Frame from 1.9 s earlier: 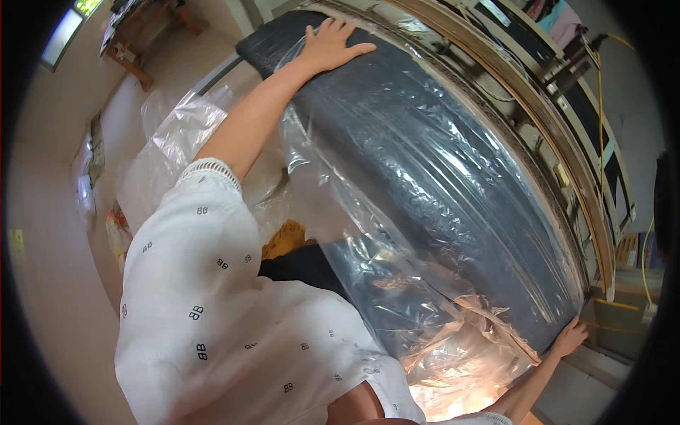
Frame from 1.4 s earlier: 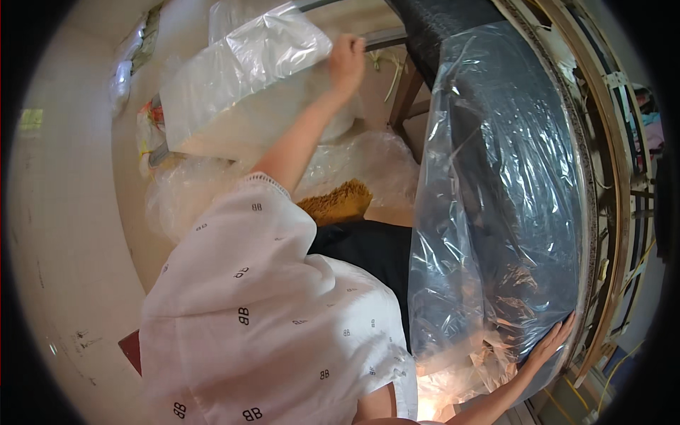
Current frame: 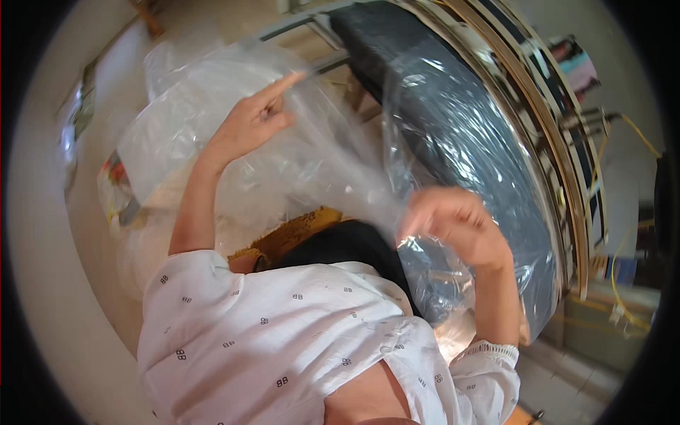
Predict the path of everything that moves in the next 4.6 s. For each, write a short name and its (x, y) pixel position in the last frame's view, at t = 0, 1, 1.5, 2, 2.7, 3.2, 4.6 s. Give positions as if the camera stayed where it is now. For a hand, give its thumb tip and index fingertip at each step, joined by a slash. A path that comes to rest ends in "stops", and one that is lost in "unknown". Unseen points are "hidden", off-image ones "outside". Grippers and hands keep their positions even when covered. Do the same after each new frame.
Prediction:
large clear plastic sheet: (473, 175) (473, 175) (473, 175) (473, 175) (473, 175) (539, 202) (452, 233)
large clear plastic sheet: (271, 143) (483, 341) (473, 317) (475, 297) (441, 235) (433, 237) (410, 224)
left hand: (289, 123)/(297, 114) (530, 245)/(526, 244) (534, 259)/(533, 253) (463, 221)/(473, 219) (437, 98)/(431, 95) (449, 96)/(440, 86) outside
right hand: (427, 223)/(404, 221) outside (518, 366)/(522, 361) (532, 323)/(531, 317) (542, 314)/(536, 317) (538, 311)/(532, 321) (529, 283)/(532, 281)

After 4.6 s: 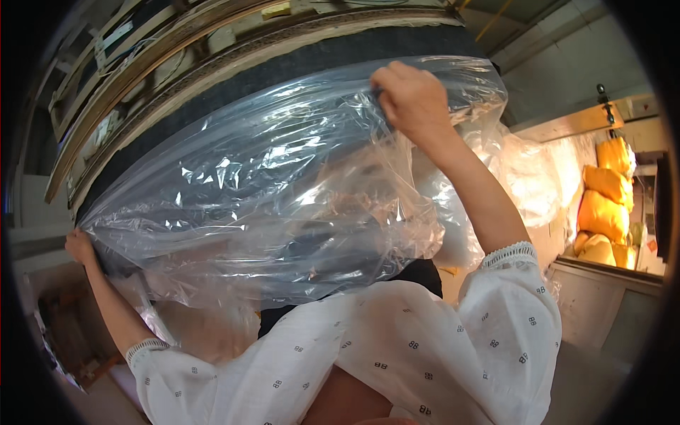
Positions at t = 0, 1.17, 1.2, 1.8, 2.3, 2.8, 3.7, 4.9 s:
large clear plastic sheet: (308, 170) (340, 162) (344, 162) (329, 165) (321, 185) (324, 191) (286, 148) (290, 126)
large clear plastic sheet: (292, 212) (330, 213) (332, 213) (320, 209) (304, 209) (307, 207) (291, 166) (291, 149)
left hand: (79, 222)/(76, 226) (74, 227)/(72, 232) (73, 228)/(71, 233) (64, 252)/(64, 257) (65, 308)/(66, 310) (85, 329)/(84, 329) (70, 203)/(71, 205) (54, 224)/(58, 225)
right hand: (391, 94)/(387, 90) (533, 174)/(534, 173) (554, 163)/(550, 161) (450, 68)/(450, 66) (429, 64)/(431, 63) (424, 59)/(427, 58) (456, 16)/(456, 19) (441, 22)/(449, 23)

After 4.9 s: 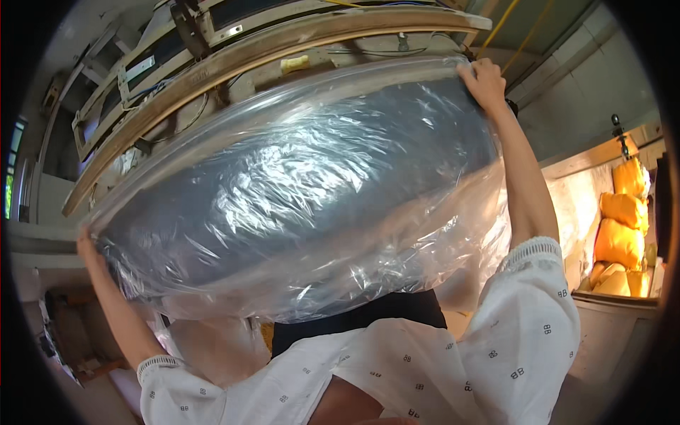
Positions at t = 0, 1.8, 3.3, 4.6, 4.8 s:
large clear plastic sheet: (308, 186) (430, 278) (283, 240) (368, 256) (335, 208)
large clear plastic sheet: (308, 202) (419, 289) (287, 258) (370, 270) (338, 225)
left hand: (68, 242)/(72, 243) (107, 222)/(104, 221) (110, 217)/(109, 217) (102, 213)/(98, 215) (100, 216)/(97, 219)
right hand: (456, 66)/(464, 66) (570, 263)/(572, 260) (451, 52)/(453, 40) (602, 163)/(604, 144) (493, 230)/(492, 216)

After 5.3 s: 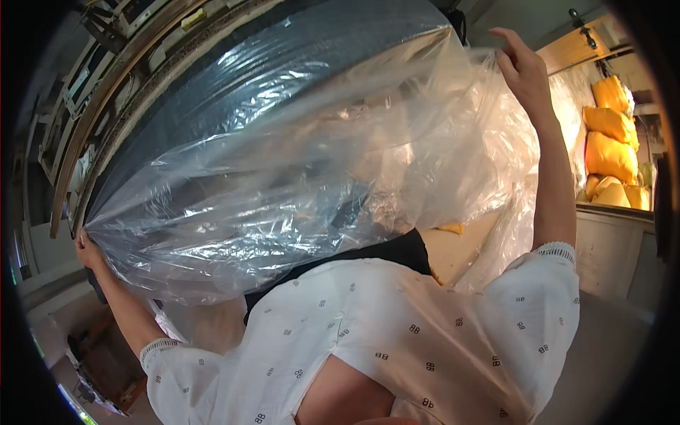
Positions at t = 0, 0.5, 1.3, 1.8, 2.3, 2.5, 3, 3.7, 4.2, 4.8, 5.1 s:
large clear plastic sheet: (313, 165) (296, 137) (286, 155) (233, 157) (235, 146) (236, 141) (237, 142) (259, 139) (350, 142) (314, 126) (270, 159)
large clear plastic sheet: (313, 186) (292, 158) (277, 172) (236, 173) (235, 157) (237, 157) (237, 158) (252, 158) (350, 142) (312, 147) (273, 177)
left hand: (83, 230)/(81, 236) (88, 265)/(87, 268) (94, 324)/(93, 323) (76, 275)/(77, 274) (73, 235)/(74, 235) (74, 231)/(77, 236) (72, 253)/(74, 250) (138, 105)/(123, 87) (129, 149)/(133, 150) (105, 300)/(113, 303) (102, 263)/(105, 266)
right hand: (504, 51)/(500, 42) outside (373, 8)/(378, 7) outside outside outside outside (360, 13)/(376, 19) (526, 159)/(527, 158) (406, 7)/outside outside

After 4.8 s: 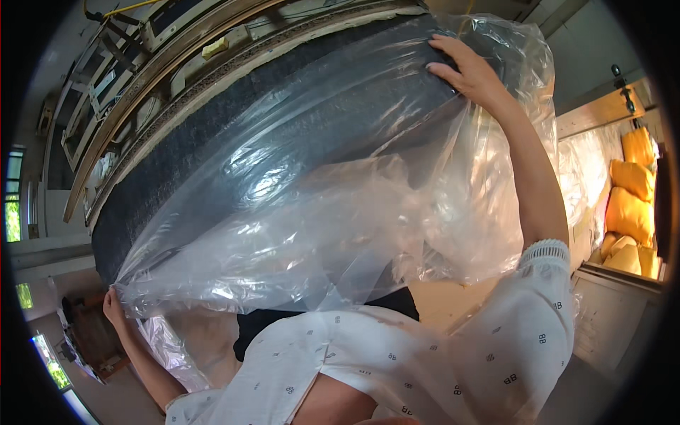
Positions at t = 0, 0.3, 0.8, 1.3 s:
large clear plastic sheet: (329, 175) (280, 205) (248, 225) (209, 225)
large clear plastic sheet: (324, 197) (280, 223) (248, 239) (210, 237)
left hand: (110, 286)/(117, 290) (113, 256)/(115, 257) (106, 214)/(112, 215) (108, 203)/(112, 202)
right hand: (439, 59)/(441, 40) (431, 37)/(437, 22) (193, 109)/(182, 90) (144, 167)/(141, 166)

